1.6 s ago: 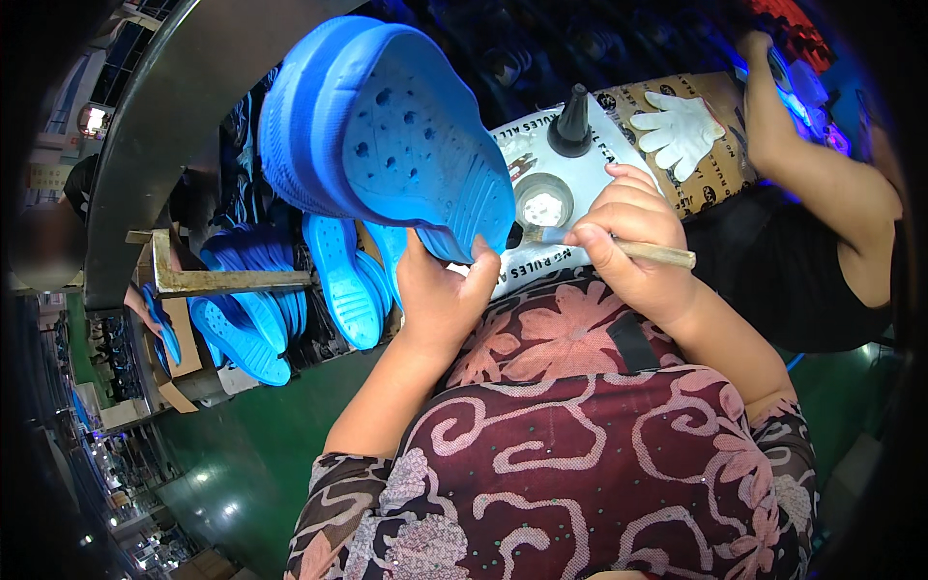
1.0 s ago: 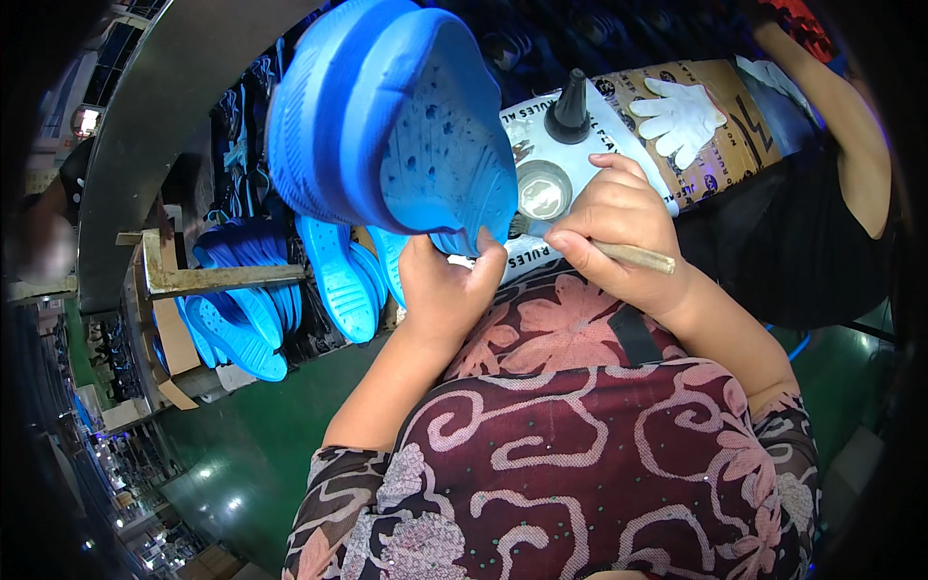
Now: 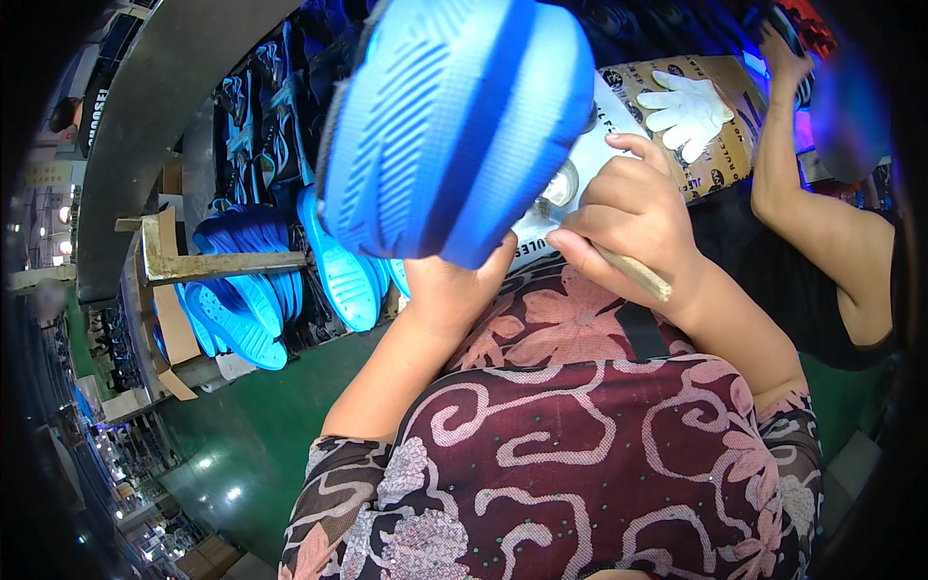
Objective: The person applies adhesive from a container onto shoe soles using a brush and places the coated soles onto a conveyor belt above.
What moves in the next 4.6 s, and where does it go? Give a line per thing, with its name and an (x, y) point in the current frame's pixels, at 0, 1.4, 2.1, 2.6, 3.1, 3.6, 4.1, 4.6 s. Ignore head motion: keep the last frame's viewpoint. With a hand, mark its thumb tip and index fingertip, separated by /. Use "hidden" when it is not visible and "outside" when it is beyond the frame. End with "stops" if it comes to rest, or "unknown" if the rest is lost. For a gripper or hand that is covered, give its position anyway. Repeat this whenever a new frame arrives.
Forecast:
wooden-handled glue brush: (606, 252) (699, 196) (665, 190) (634, 196) (621, 219) (617, 222) (609, 224) (678, 223)
blue shoe sole: (339, 268) (339, 268) (350, 250) (370, 147) (384, 126) (359, 139) (347, 154) (464, 51)
left hand: (498, 222)/(499, 191) (326, 264)/(293, 248) (351, 277)/(341, 269) (444, 227)/(407, 188) (464, 225)/(422, 177) (469, 228)/(425, 189) (477, 232)/(460, 211) (442, 206)/(399, 130)
right hand: (566, 236)/(583, 231) (685, 174)/(676, 194) (654, 163)/(647, 189) (611, 161)/(603, 197) (581, 209)/(592, 216) (577, 214)/(589, 217) (571, 208)/(588, 220) (667, 181)/(667, 202)

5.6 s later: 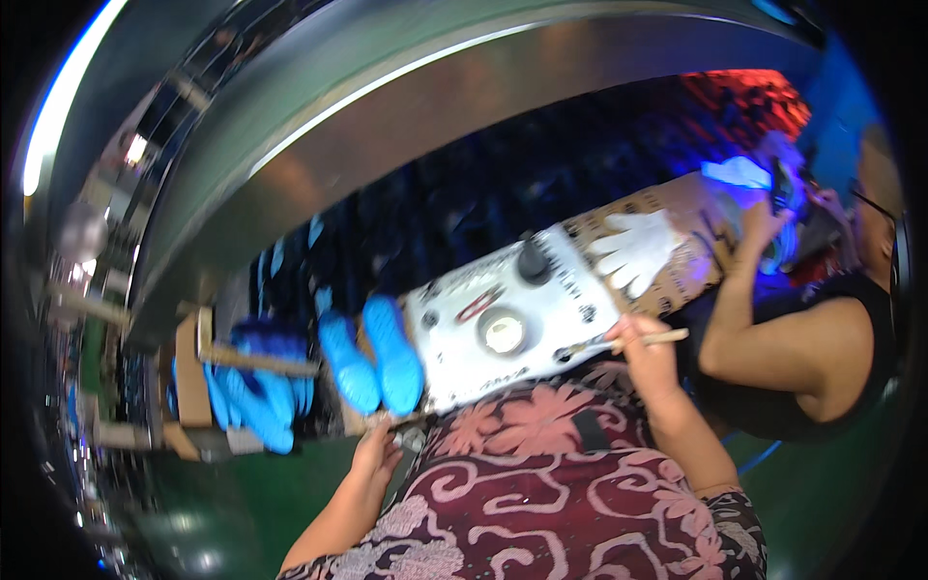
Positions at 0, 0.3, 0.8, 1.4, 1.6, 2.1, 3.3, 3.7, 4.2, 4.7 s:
wooden-handled glue brush: (624, 342) (575, 333) (513, 337) (529, 350) (497, 379) (497, 377) (492, 382) (515, 388) (653, 361) (659, 342)
blue shoe sole: (393, 354) (393, 354) (383, 383) (345, 320) (363, 300) (359, 303) (348, 314) (330, 302) (655, 194) hidden
left hand: (378, 426)/(381, 431) (395, 419)/(396, 422) (384, 425)/(391, 424) (405, 371)/(385, 348) (425, 370)/(405, 347) (431, 372)/(411, 351) (432, 373)/(419, 358) (425, 371)/(409, 353) (624, 308)/(637, 220) (629, 197)/(617, 162)
right hand: (604, 337)/(596, 354) (562, 316)/(557, 333) (496, 335)/(504, 337) (518, 325)/(511, 346) (473, 373)/(478, 377) (465, 369)/(478, 373) (458, 377)/(475, 375) (482, 379)/(495, 379) (618, 338)/(616, 351) (650, 322)/(640, 337)

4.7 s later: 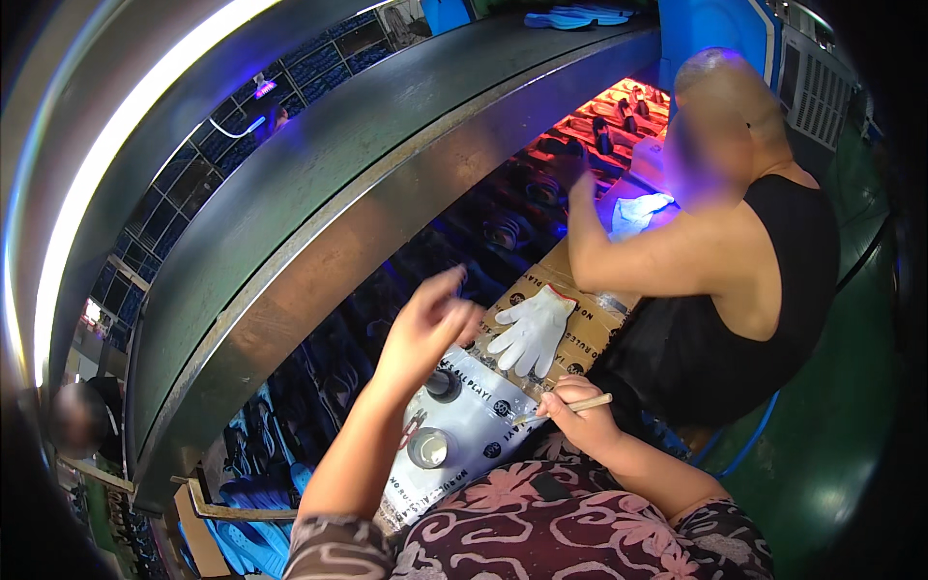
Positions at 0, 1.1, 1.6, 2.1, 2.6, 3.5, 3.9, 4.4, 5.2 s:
wooden-handled glue brush: (566, 409) (480, 442) (415, 488) (421, 488) (415, 492) (446, 481) (540, 440) (550, 415) (298, 516)
blue shoe sole: hidden (351, 529) (312, 455) (307, 451) (302, 456) (275, 458) (435, 390) hidden hidden
left hand: (472, 309)/(462, 274) (345, 554)/(354, 550) (357, 501)/(338, 487) (364, 504)/(339, 486) (370, 504)/(356, 490) (352, 498)/(322, 480) (393, 493)/(409, 415) (434, 282)/(463, 239) (257, 564)/(258, 566)
right hand: (547, 397)/(546, 411) (461, 430)/(471, 445) (390, 485)/(404, 492) (397, 488)/(409, 489) (389, 492)/(406, 492) (417, 478)/(432, 480) (497, 436)/(509, 445) (540, 397)/(533, 419) (300, 531)/(302, 518)

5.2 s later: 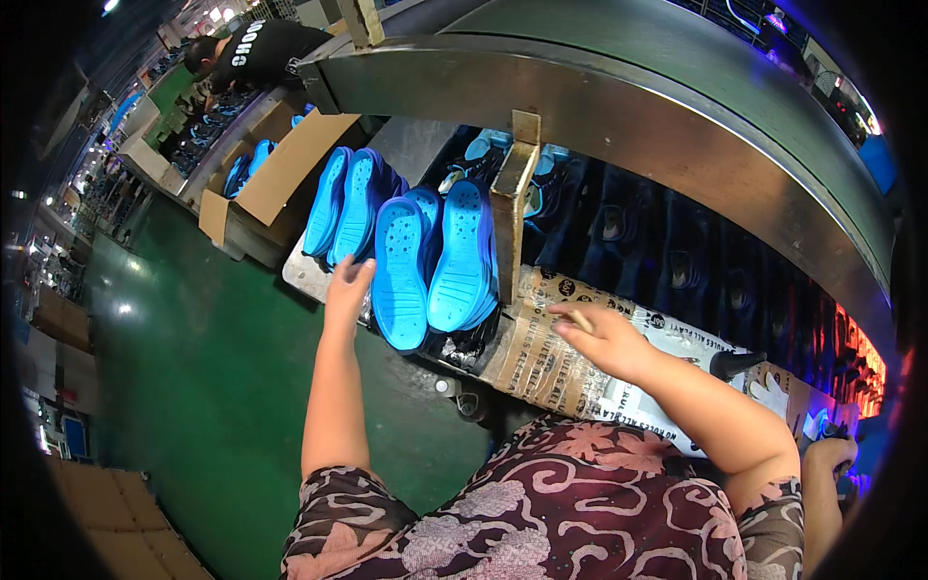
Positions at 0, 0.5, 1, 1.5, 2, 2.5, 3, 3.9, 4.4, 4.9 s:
wooden-handled glue brush: (570, 315) (511, 317) (515, 344) (497, 349) (500, 320) (536, 361) (638, 360) (722, 413) (725, 411) (738, 419)
blue shoe sole: (463, 257) (463, 257) (471, 256) (452, 296) (450, 296) (503, 373) (590, 352) (578, 336) (603, 331) (634, 286)
blue shoe sole: (400, 273) (400, 273) (409, 246) (387, 298) (390, 273) (449, 395) (587, 346) (698, 365) stops
stack of blue shoe soles: (464, 264) (464, 264) (474, 260) (453, 298) (451, 294) (506, 374) (614, 368) (707, 379) stops
stack of blue shoe soles: (405, 273) (405, 273) (411, 251) (390, 302) (392, 277) (449, 397) (585, 349) (703, 368) stops
left hand: (370, 262)/(353, 257) (402, 216)/(398, 208) (414, 245)/(418, 236) (378, 307)/(384, 296) (382, 280)/(387, 280) (442, 402)/(433, 383) (534, 319)/(517, 307) (547, 397)/(529, 362) (580, 402)/(580, 367) (649, 376)/(640, 338)
right hand: (559, 331)/(556, 313) (485, 325)/(506, 312) (482, 299)/(492, 323) (469, 364)/(499, 348) (452, 312)/(483, 282) (519, 401)/(525, 338) (618, 395)/(620, 365) (726, 399)/(710, 406) (725, 397)/(716, 403) (744, 402)/(728, 410)

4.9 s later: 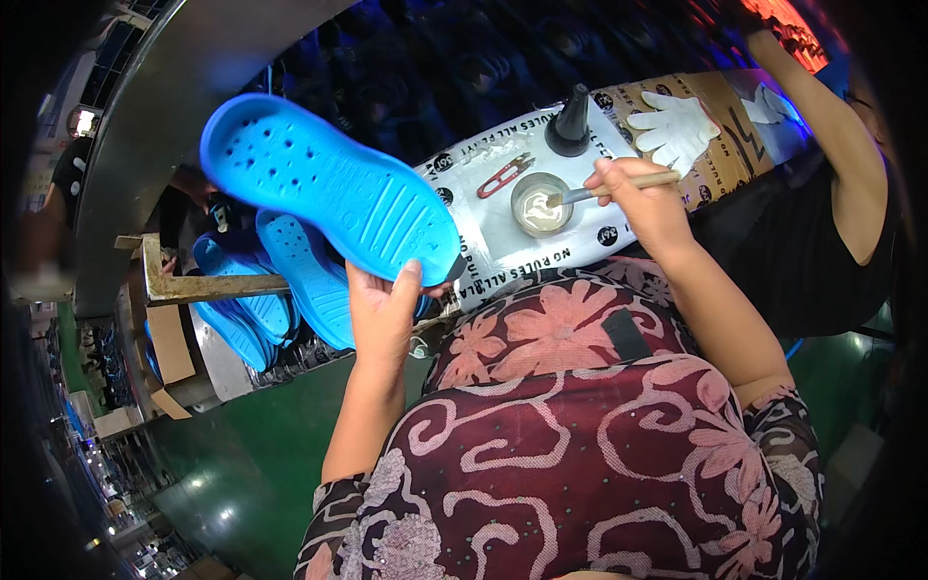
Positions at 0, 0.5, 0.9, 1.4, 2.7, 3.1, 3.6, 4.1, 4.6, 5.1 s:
wooden-handled glue brush: (612, 187) (614, 187) (568, 232) (564, 235) (571, 245) (659, 233) (730, 231) (697, 218) (651, 207) (637, 209)
blue shoe sole: (334, 191) (342, 180) (354, 157) (361, 158) (357, 164) (291, 112) hidden hidden hidden hidden
blue shoe sole: (312, 283) (312, 283) (312, 283) (312, 283) (312, 283) (312, 283) (312, 283) (312, 283) (312, 283) (271, 298)
left hand: (414, 258)/(385, 225) (424, 240)/(397, 217) (447, 243)/(410, 210) (453, 249)/(438, 231) (457, 248)/(428, 224) (435, 221)/(375, 170) unknown
right hand: (597, 164)/(591, 186) (610, 159)/(595, 181) (541, 222)/(542, 228) (529, 226)/(541, 235) (536, 236)/(547, 237) (626, 216)/(636, 225) (718, 208)/(715, 224) (692, 198)/(681, 211) (645, 184)/(633, 204) (630, 182)/(620, 208)

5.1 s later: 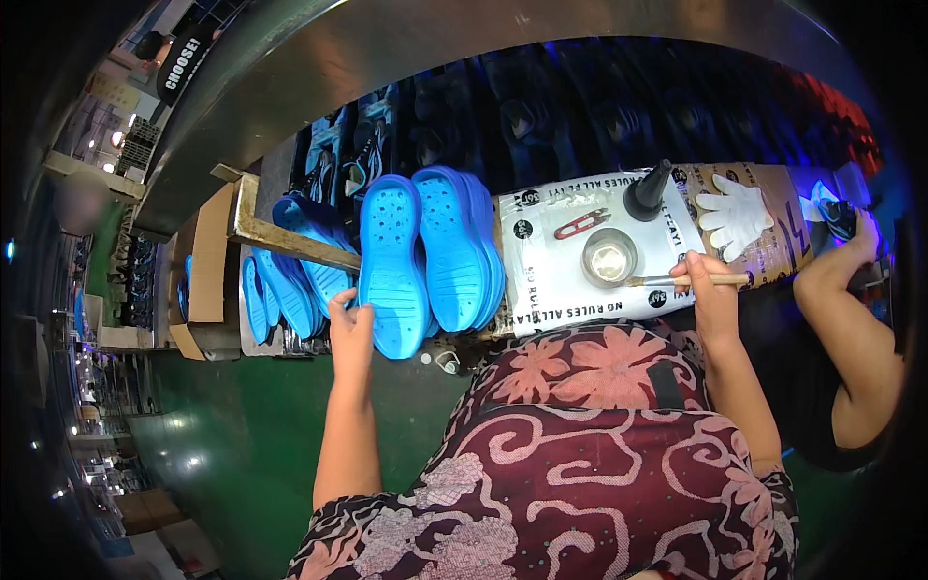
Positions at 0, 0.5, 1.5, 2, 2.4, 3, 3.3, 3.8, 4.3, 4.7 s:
wooden-handled glue brush: (690, 280) (681, 287) (667, 303) (668, 298) (674, 297) (662, 311) (719, 306) (765, 321) (744, 312) (713, 284)
blue shoe sole: (393, 267) (512, 193) (516, 176) (501, 177) (502, 180) (506, 181) (530, 138) hidden hidden hidden
left hand: (369, 307)/(368, 296) (521, 279)/(493, 236) (548, 276)/(516, 227) (551, 275)/(516, 227) (547, 264)/(505, 220) (551, 274)/(514, 224) (542, 252)/(500, 194) unknown
right hand: (690, 255)/(676, 276) (687, 254)/(667, 274) (642, 292)/(646, 298) (659, 282)/(647, 296) (665, 280)/(655, 294) (647, 298)/(648, 305) (711, 283)/(701, 295) (764, 299)/(754, 310) (744, 292)/(733, 304) (715, 261)/(699, 278)

